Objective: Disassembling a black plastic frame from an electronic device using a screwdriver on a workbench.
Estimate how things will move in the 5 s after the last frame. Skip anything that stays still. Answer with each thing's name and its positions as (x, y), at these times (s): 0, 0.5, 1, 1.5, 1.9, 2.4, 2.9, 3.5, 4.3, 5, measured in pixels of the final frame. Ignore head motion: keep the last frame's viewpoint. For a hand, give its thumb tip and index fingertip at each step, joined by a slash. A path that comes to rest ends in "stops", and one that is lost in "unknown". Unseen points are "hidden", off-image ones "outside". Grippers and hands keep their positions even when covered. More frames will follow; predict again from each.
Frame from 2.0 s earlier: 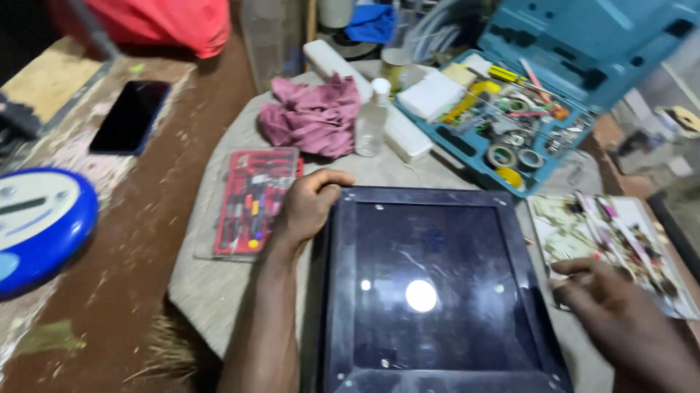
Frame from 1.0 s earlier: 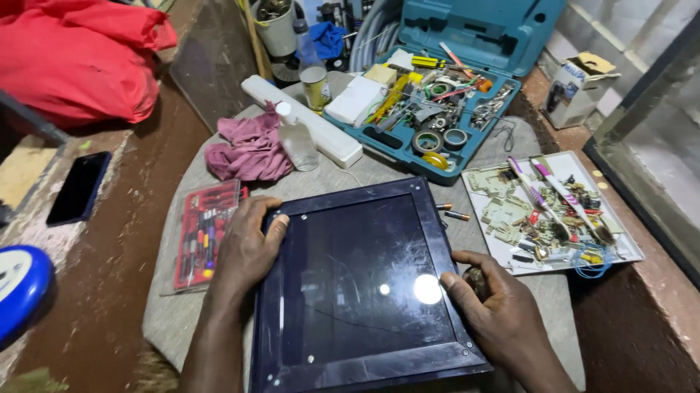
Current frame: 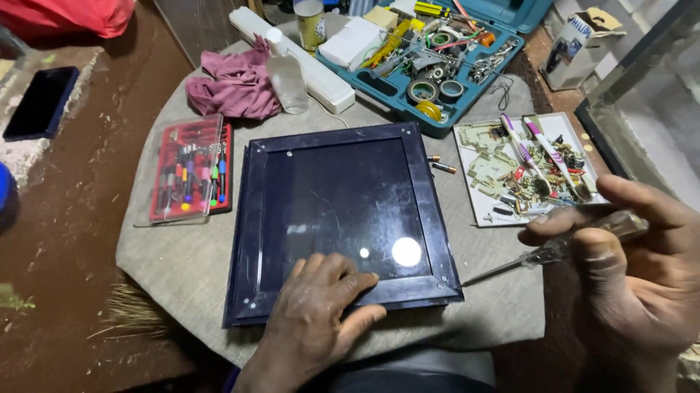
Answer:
black square device with glossy panel: (339, 221) (334, 229) (329, 230) (327, 227) (325, 225) (313, 227) (320, 227) (320, 227) (320, 227) (332, 224)
clear-handled screwdriver: (563, 247) (530, 265) (508, 262) (494, 271) (409, 289) (436, 279) (486, 254) (482, 244) (469, 258) (521, 261)
small silver screw: (442, 287) (442, 287) (442, 287) (440, 286) (426, 289) (428, 287) hidden hidden hidden hidden
left hand: (382, 309)/(373, 277) (379, 308)/(374, 282) (379, 307)/(368, 286) (378, 306)/(367, 285) (378, 304)/(365, 285) (404, 302)/(415, 271) (481, 284)/(470, 260) (482, 265)/(448, 248) (489, 297)/(463, 247) (443, 293)/(441, 288)
right hand: (592, 231)/(610, 187) (560, 248)/(582, 203) (523, 241)/(553, 200) (479, 236)/(533, 221) (490, 276)/(477, 261) (558, 226)/(491, 270) (515, 255)/(491, 198) (451, 242)/(506, 209) (506, 260)/(486, 224) (607, 269)/(591, 227)

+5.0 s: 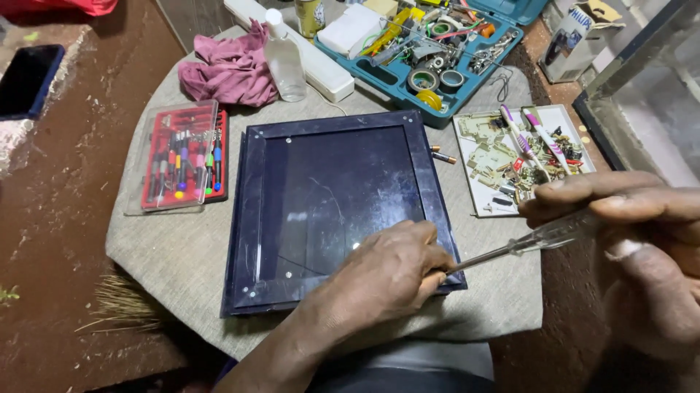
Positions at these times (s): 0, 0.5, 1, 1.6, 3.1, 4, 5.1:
black square device with glossy panel: (337, 207) (341, 206) (346, 205) (338, 199) (278, 187) stops
clear-handled screwdriver: (536, 240) (632, 274) (519, 310) hidden (389, 232) (127, 280) (116, 221)
left hand: (450, 277)/(447, 272) (448, 263)/(442, 263) (475, 245)/(473, 237) (462, 283)/(454, 255) (384, 298)/(385, 284) (211, 282)/(221, 268) (207, 273)/(220, 282)
right hand: (627, 246)/(611, 204) (673, 255)/(661, 198) (478, 248)/(469, 249) (489, 190)/(482, 192) (443, 134)/(448, 153) (116, 173)/(148, 218) (95, 159)/(121, 253)

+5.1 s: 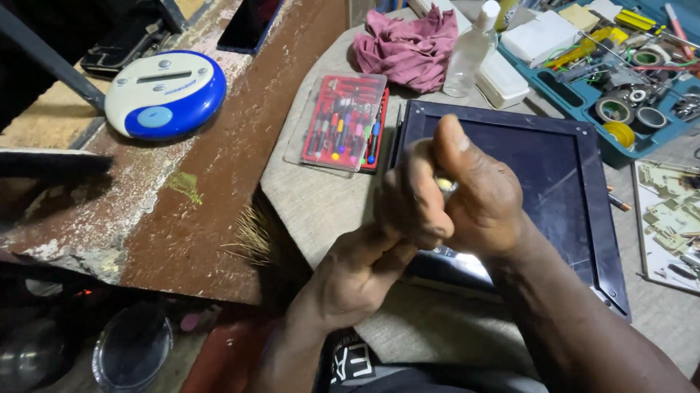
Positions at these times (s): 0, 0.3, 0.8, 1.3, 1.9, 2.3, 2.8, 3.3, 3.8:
clear-handled screwdriver: (443, 188) (427, 199) (415, 212) (446, 211) (511, 216) outside (676, 312) (654, 306) (647, 323)
left hand: (409, 249)/(408, 260) (428, 247)/(401, 237) (415, 247)/(414, 237) (420, 264)/(407, 235) (399, 261)/(395, 261) (393, 257)/(387, 259) (389, 265)/(394, 254) (390, 264)/(376, 261) (392, 265)/(394, 251)
right hand: (455, 126)/(429, 217) (473, 146)/(428, 145) (432, 208)/(389, 181) (466, 186)/(457, 162) (528, 211)/(556, 172) outside (645, 300)/(642, 298) (629, 294)/(621, 296) (619, 313)/(617, 317)

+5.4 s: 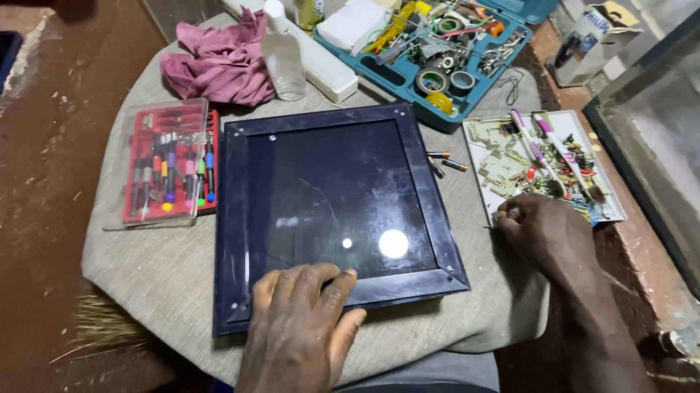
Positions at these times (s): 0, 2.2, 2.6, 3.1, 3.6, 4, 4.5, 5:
clear-handled screwdriver: (514, 215) hidden (514, 298) (499, 275) (528, 251) (510, 249) (494, 249) (464, 260)
black plastic frame strip: (366, 293) (186, 277) (454, 253) (459, 258) (492, 277) stops
small silver screw: (450, 270) (450, 270) (450, 270) (450, 270) (466, 271) (514, 274) (502, 269) (506, 264)
left hand: (367, 315)/(355, 276) (177, 282)/(154, 241) (447, 276)/(420, 205) (444, 299)/(431, 260) (450, 296)/(437, 269) (450, 295)/(437, 264) (450, 297)/(435, 267) (459, 293)/(431, 274)

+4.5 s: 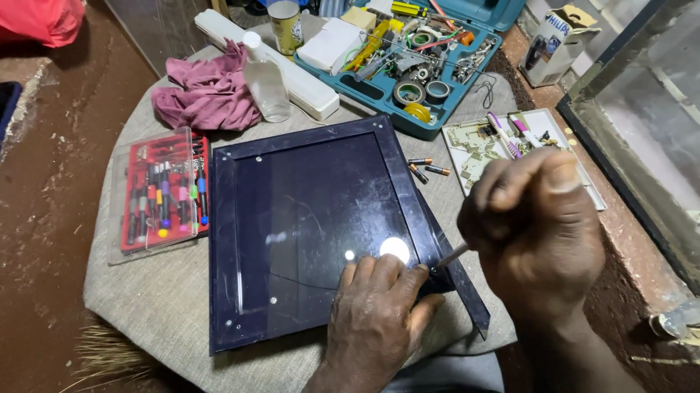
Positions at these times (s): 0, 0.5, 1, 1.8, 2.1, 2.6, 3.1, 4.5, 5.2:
clear-handled screwdriver: (459, 251) (429, 264) (449, 253) (497, 216) (521, 203) (477, 226) (477, 227) (515, 227) (491, 268)
small silver screw: (433, 270) (434, 265) (436, 261) hidden hidden hidden hidden hidden (457, 260)
left hand: (440, 301)/(422, 273) (444, 296)/(418, 279) (444, 298)/(423, 273) (444, 299)/(425, 261) (421, 281)/(427, 245) (464, 262)/(452, 256) (473, 270)/(466, 243) (438, 275)/(440, 278) (455, 247)/(444, 252)
right hand: (553, 169)/(508, 205) (512, 226)/(494, 265) (523, 160)/(492, 216) (570, 162)/(506, 217) (560, 182)/(511, 246) (494, 205)/(479, 193) (490, 222)/(484, 178) (583, 211)/(575, 171) (464, 266)/(461, 254)

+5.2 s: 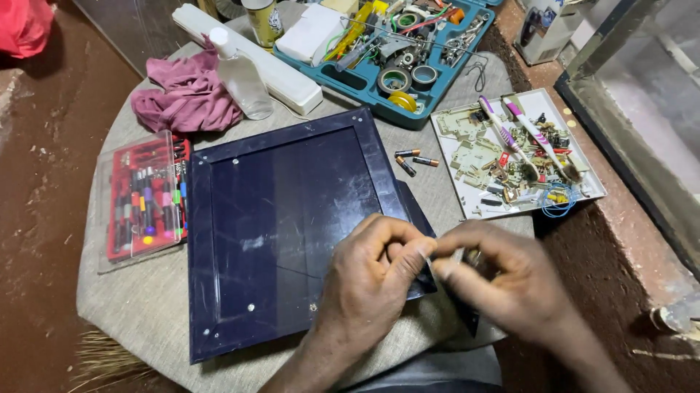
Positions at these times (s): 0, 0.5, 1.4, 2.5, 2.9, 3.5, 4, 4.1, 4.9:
clear-handled screwdriver: (470, 264) hidden hidden (353, 41) (350, 38) (345, 36) (347, 49) (344, 40) (338, 51)
left hand: (430, 245)/(421, 249) (442, 252)/(442, 250) (441, 269)/(439, 260) (357, 94)/(368, 84) (356, 94)/(364, 88) (362, 80)/(374, 72) (370, 83)/(339, 94) (368, 81)/(346, 85) (378, 98)/(350, 90)
right hand: (443, 263)/(440, 251) (479, 201)/(477, 201) (496, 131)/(496, 145) (333, 4)/outside (329, 2)/outside outside (319, 17)/outside (326, 16)/outside (325, 24)/outside

